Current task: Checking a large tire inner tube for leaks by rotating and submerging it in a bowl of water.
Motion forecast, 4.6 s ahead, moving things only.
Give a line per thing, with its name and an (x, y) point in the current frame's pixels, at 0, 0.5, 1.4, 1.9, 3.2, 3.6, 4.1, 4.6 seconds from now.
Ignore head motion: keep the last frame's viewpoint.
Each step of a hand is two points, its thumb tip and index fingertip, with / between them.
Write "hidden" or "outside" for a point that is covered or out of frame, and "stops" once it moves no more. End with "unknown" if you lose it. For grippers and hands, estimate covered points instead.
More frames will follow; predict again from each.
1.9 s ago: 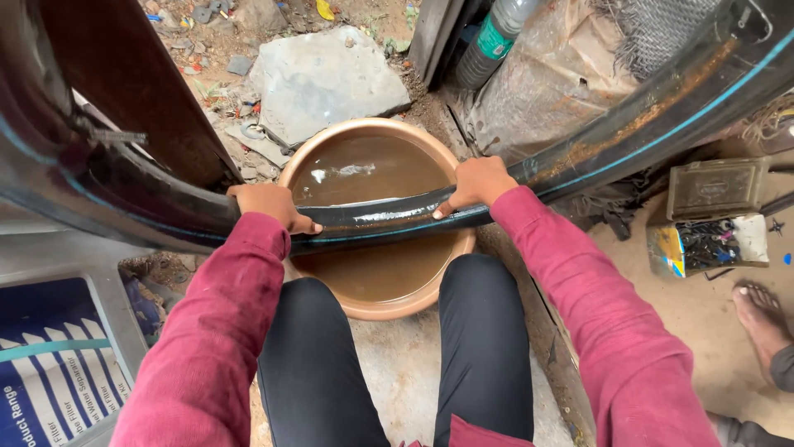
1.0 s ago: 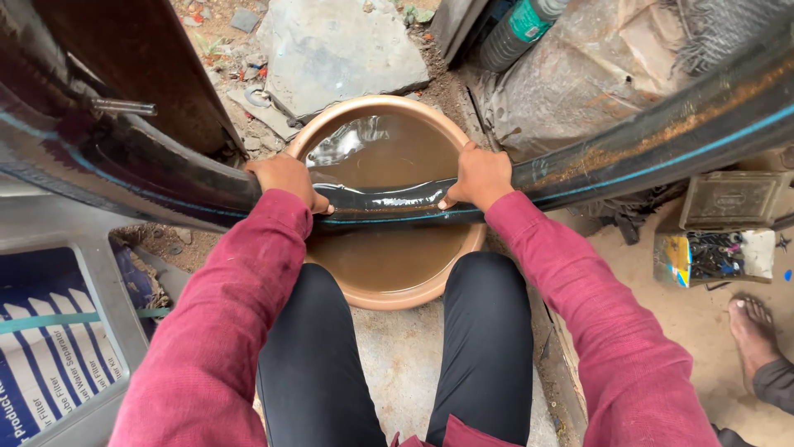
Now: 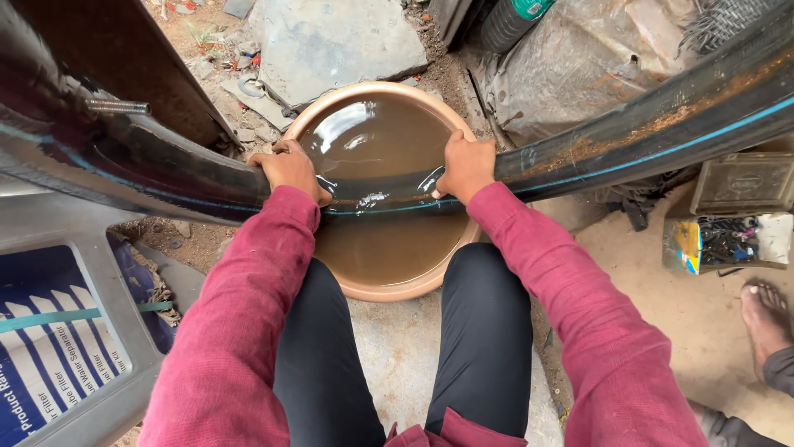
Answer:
black inner tube with blue stripe: (382, 199) (382, 195) (384, 194) (383, 192) (366, 182) (396, 173) (351, 183) (378, 170)
left hand: (316, 200)/(281, 149) (322, 200)/(287, 146) (329, 198)/(287, 144) (327, 197)/(285, 141) (294, 177)/(286, 162) (277, 186)/(279, 150) (275, 156)/(276, 151) (289, 146)/(287, 147)
right hand: (441, 193)/(461, 146) (444, 184)/(458, 142) (441, 185)/(458, 144) (444, 183)/(460, 140) (394, 131)/(389, 136) (339, 200)/(340, 169) (397, 178)/(399, 155) (362, 204)/(366, 178)

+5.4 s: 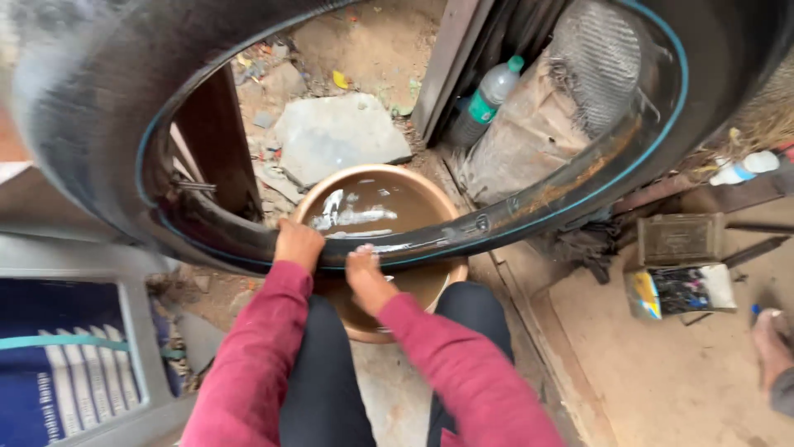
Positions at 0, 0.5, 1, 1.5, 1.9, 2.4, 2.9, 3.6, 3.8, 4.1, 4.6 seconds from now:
black inner tube with blue stripe: (391, 251) (369, 253) (354, 256) (399, 248) (372, 260) (393, 260) (396, 266) (378, 263) (378, 266) (384, 268) (385, 271)
left hand: (308, 242)/(306, 243) (301, 246)/(302, 247) (297, 255)/(301, 246) (311, 239)/(311, 239) (309, 243)/(308, 243) (312, 244)/(312, 243) (309, 247)/(307, 243) (249, 226)/(234, 207) (310, 276)/(270, 241) (339, 274)/(299, 248) (341, 276)/(297, 254)
right hand: (368, 283)/(362, 252) (386, 272)/(383, 248) (387, 267)/(392, 244) (376, 265)/(360, 239) (398, 214)/(396, 212) (362, 269)/(345, 255) (487, 250)/(476, 230) (443, 279)/(436, 227) (437, 274)/(441, 225) (431, 264)/(454, 234) (430, 263)/(460, 242)

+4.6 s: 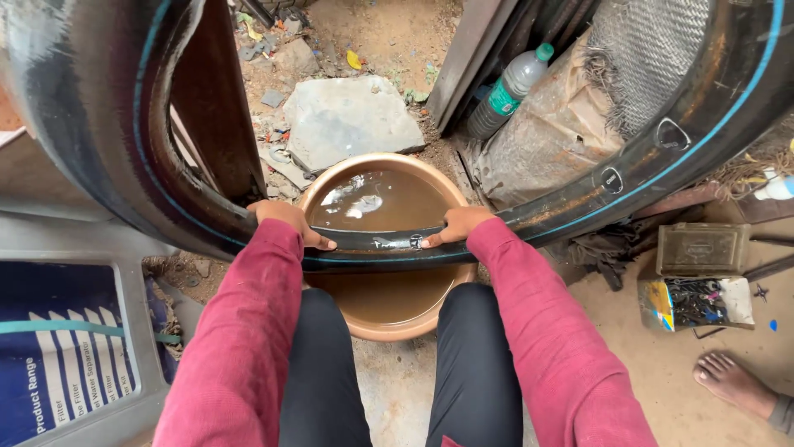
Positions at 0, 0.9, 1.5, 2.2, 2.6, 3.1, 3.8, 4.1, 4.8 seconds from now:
left hand: (334, 249)/(289, 223) (325, 257)/(302, 241) (338, 260)/(313, 237) (333, 244)/(324, 232) (332, 240)/(322, 235) (334, 241)/(321, 236) (329, 236)/(317, 232) (339, 256)/(314, 233) (297, 226)/(294, 218)
right hand: (425, 247)/(454, 231) (430, 251)/(453, 231) (429, 254)/(447, 233) (430, 244)/(443, 229) (435, 239)/(442, 228) (433, 242)/(445, 227) (434, 250)/(450, 228) (437, 250)/(443, 228) (387, 199)/(388, 202)

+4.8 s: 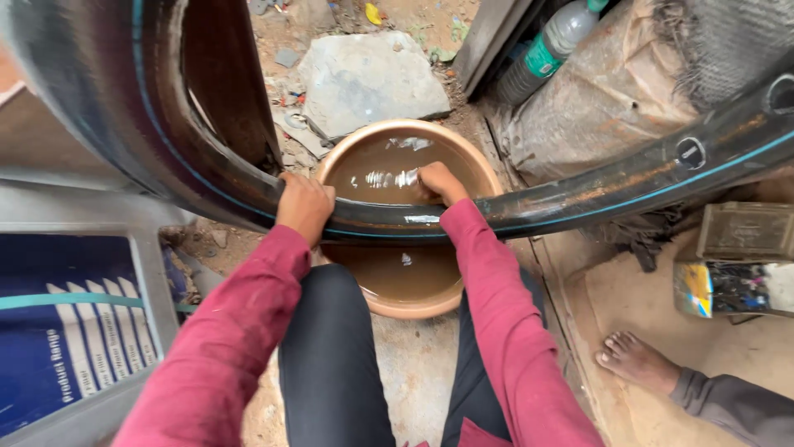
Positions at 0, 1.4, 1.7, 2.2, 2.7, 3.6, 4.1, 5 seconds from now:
black inner tube with blue stripe: (387, 222) (394, 230) (400, 226) (395, 224) (382, 224) (374, 245) (359, 241) (380, 239)
left hand: (315, 195)/(312, 186) (314, 199)/(313, 186) (312, 209)/(313, 193) (305, 207)/(307, 187) (258, 185)/(257, 173) (322, 279)/(316, 222) (343, 277)/(331, 221) (336, 245)/(283, 205)
right hand: (411, 173)/(411, 176) (438, 240)/(434, 210) (361, 266)/(366, 214) (497, 210)/(488, 194) (490, 227)/(481, 190) (389, 187)/(396, 188) (370, 238)/(375, 249) (435, 241)/(465, 222)

